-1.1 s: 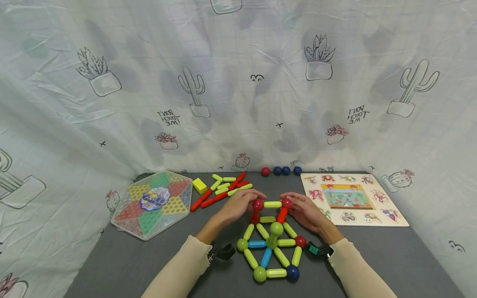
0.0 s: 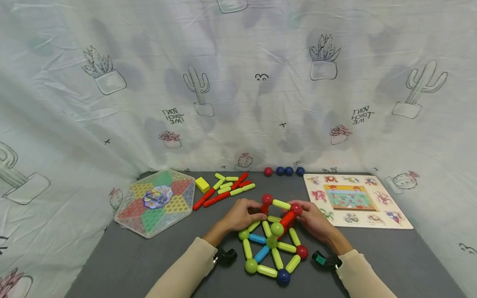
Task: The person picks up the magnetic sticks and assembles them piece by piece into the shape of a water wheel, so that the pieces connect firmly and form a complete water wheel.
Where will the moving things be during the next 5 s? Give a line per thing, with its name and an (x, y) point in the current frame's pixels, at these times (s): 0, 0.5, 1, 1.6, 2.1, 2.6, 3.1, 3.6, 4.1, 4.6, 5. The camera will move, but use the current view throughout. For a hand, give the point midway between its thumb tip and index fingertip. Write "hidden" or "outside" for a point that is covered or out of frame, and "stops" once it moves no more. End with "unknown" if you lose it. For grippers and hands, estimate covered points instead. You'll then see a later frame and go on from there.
lime green magnetic stick: (282, 204) (281, 204) (281, 205) (281, 204) (281, 204) (281, 203) (281, 204) (282, 205) (291, 211) stops
lime green magnetic stick: (249, 187) (249, 187) (249, 196) (266, 212) (272, 213) (270, 212) (271, 212) (271, 213) (276, 209) stops
left hand: (265, 218) (253, 196) (246, 196) (263, 209) (272, 212) (269, 224) (273, 245) (272, 245) (264, 235) (217, 202) (207, 207)
right hand: (287, 209) (288, 209) (288, 209) (288, 208) (288, 209) (288, 208) (288, 208) (287, 210) (290, 218) (280, 213) (280, 215)

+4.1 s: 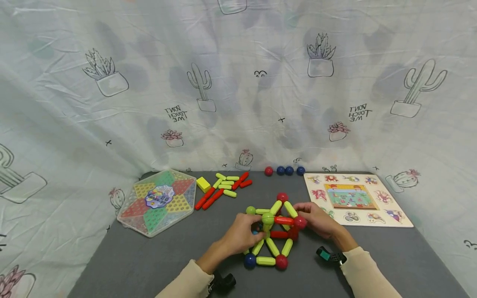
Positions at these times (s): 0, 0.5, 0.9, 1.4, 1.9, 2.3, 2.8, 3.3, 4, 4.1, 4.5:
magnetic stick-and-ball wheel: (271, 233) (268, 232) (268, 232) (268, 233) (268, 234) (269, 240) stops
lime green magnetic stick: (291, 209) (291, 210) (292, 213) (293, 213) (293, 215) (296, 225) (298, 227) stops
lime green magnetic stick: (276, 208) (276, 208) (277, 210) (277, 210) (277, 212) (281, 219) stops
red magnetic stick: (208, 204) (210, 206) (211, 208) (217, 211) (249, 202) (257, 206) (259, 210) stops
dark blue magnetic ball: (301, 171) (301, 171) (301, 171) (301, 171) (301, 171) (301, 171) (299, 172) (275, 194) (263, 202) stops
left hand: (264, 233) (218, 201) (208, 206) (217, 213) (249, 206) (258, 212) (259, 215) (260, 216) (256, 212) (244, 203) (232, 200)
right hand: (290, 216) (280, 212) (280, 214) (280, 214) (283, 213) (286, 205) (296, 172) (275, 192) (269, 196) (276, 198) (286, 206)

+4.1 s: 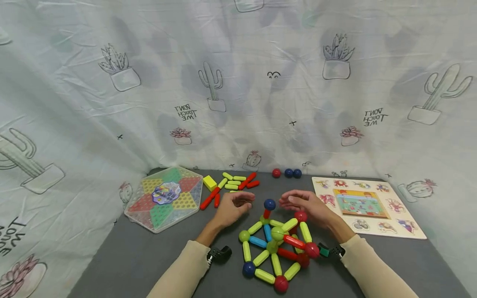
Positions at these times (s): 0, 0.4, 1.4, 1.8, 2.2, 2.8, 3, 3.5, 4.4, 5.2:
lime green magnetic stick: (306, 232) (306, 232) (306, 232) (307, 232) (306, 230) (296, 219) stops
lime green magnetic stick: (237, 195) (238, 199) (275, 217) (274, 218) (273, 218) (266, 227) stops
red magnetic stick: (267, 214) (267, 214) (267, 214) (267, 214) (265, 214) (251, 228) (251, 228) (251, 228) (252, 228) (254, 224)
red magnetic stick: (217, 200) (217, 200) (217, 200) (217, 200) (217, 200) (217, 200) (218, 202) (222, 206) (270, 214) (271, 212)
dark blue magnetic ball: (270, 204) (270, 204) (270, 204) (270, 205) (267, 205) (252, 218) (253, 218) (253, 218) (256, 220) (257, 214)
left hand: (251, 204) (238, 200) (275, 219) (262, 214) (266, 221) (241, 227) (223, 206) (222, 209) (272, 211) (255, 233)
right hand: (283, 201) (293, 209) (295, 208) (292, 215) (286, 228) (283, 218) (282, 219) (283, 220) (284, 219) (300, 235)

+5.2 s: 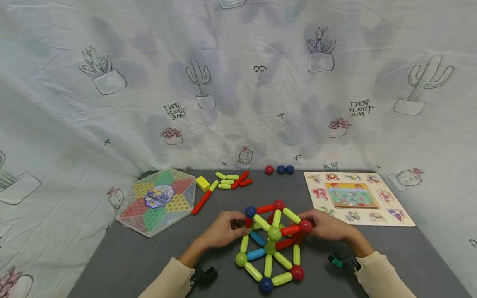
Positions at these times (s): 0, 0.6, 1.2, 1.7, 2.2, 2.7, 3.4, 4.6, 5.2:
magnetic stick-and-ball wheel: (272, 244) (275, 235) (274, 233) (274, 233) (274, 233) (273, 237) (271, 243) stops
lime green magnetic stick: (291, 215) (303, 218) (303, 222) (304, 222) (303, 222) (302, 234) (300, 253) stops
lime green magnetic stick: (277, 219) (286, 214) (287, 215) (288, 215) (288, 216) (288, 224) (289, 236) stops
lime green magnetic stick: (262, 223) (271, 210) (272, 209) (273, 208) (273, 208) (275, 214) (280, 221) stops
red magnetic stick: (248, 223) (262, 207) (266, 205) (266, 204) (266, 204) hidden hidden hidden hidden
red magnetic stick: (265, 209) (280, 201) (283, 202) (284, 201) (284, 202) (289, 210) (295, 223) stops
red magnetic stick: (198, 209) (198, 209) (202, 212) (206, 214) (217, 211) (243, 215) (253, 212) stops
dark blue magnetic ball: (250, 212) (266, 198) (270, 196) (271, 196) (271, 195) (277, 201) (286, 209) stops
dark blue magnetic ball: (290, 170) (290, 170) (290, 170) (290, 170) (290, 170) (290, 170) (290, 170) (256, 204) (255, 206)
left hand: (249, 231) (261, 211) (224, 208) (202, 212) (218, 215) (245, 220) (253, 216) (254, 218) (253, 220)
right hand: (293, 230) (286, 220) (288, 223) stops

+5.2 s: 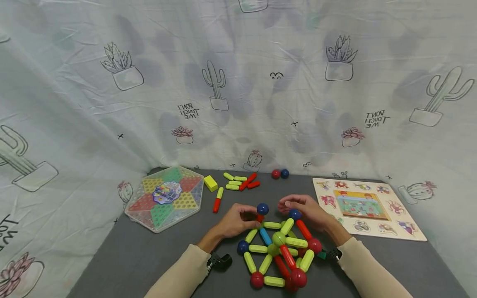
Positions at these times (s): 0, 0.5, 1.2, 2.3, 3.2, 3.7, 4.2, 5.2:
lime green magnetic stick: (220, 193) (220, 193) (220, 193) (220, 193) (220, 193) (220, 193) (220, 193) (227, 203)
red magnetic stick: (217, 205) (217, 205) (233, 196) (284, 214) (280, 212) stops
left hand: (260, 223) (223, 200) (234, 199) (284, 215) (262, 226) (261, 225) (255, 221) (220, 199)
right hand: (281, 205) (289, 210) (289, 212) (289, 212) (286, 227) stops

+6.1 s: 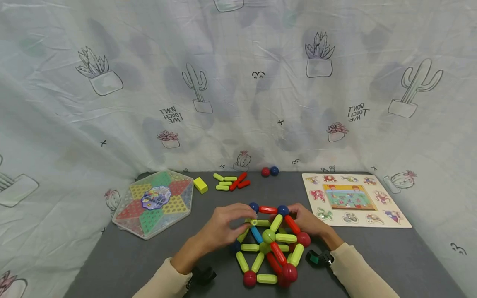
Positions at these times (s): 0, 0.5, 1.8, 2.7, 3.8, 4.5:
magnetic stick-and-ball wheel: (268, 245) (268, 244) (268, 245) (267, 228) (252, 220) (252, 214)
lime green magnetic stick: (297, 255) (296, 255) (297, 254) (274, 246) (229, 217) (229, 219)
lime green magnetic stick: (286, 238) (286, 238) (285, 237) (278, 230) hidden hidden
lime green magnetic stick: (276, 223) (276, 223) (276, 223) (281, 216) (260, 215) (260, 220)
lime green magnetic stick: (253, 222) (263, 224) (263, 226) (270, 206) stops
red magnetic stick: (292, 224) (292, 224) (292, 224) (293, 227) (253, 229) (253, 235)
red magnetic stick: (268, 210) (268, 209) (268, 210) (284, 203) (276, 215) (276, 220)
dark blue magnetic ball: (283, 210) (283, 210) (283, 210) (295, 213) (270, 229) (270, 236)
dark blue magnetic ball: (253, 207) (254, 205) hidden (273, 194) (281, 203) (283, 206)
left hand: (251, 224) (259, 226) (259, 230) (245, 250) (227, 220) (229, 211)
right hand: (276, 224) (276, 224) (276, 225) (290, 218) (275, 219) (274, 210)

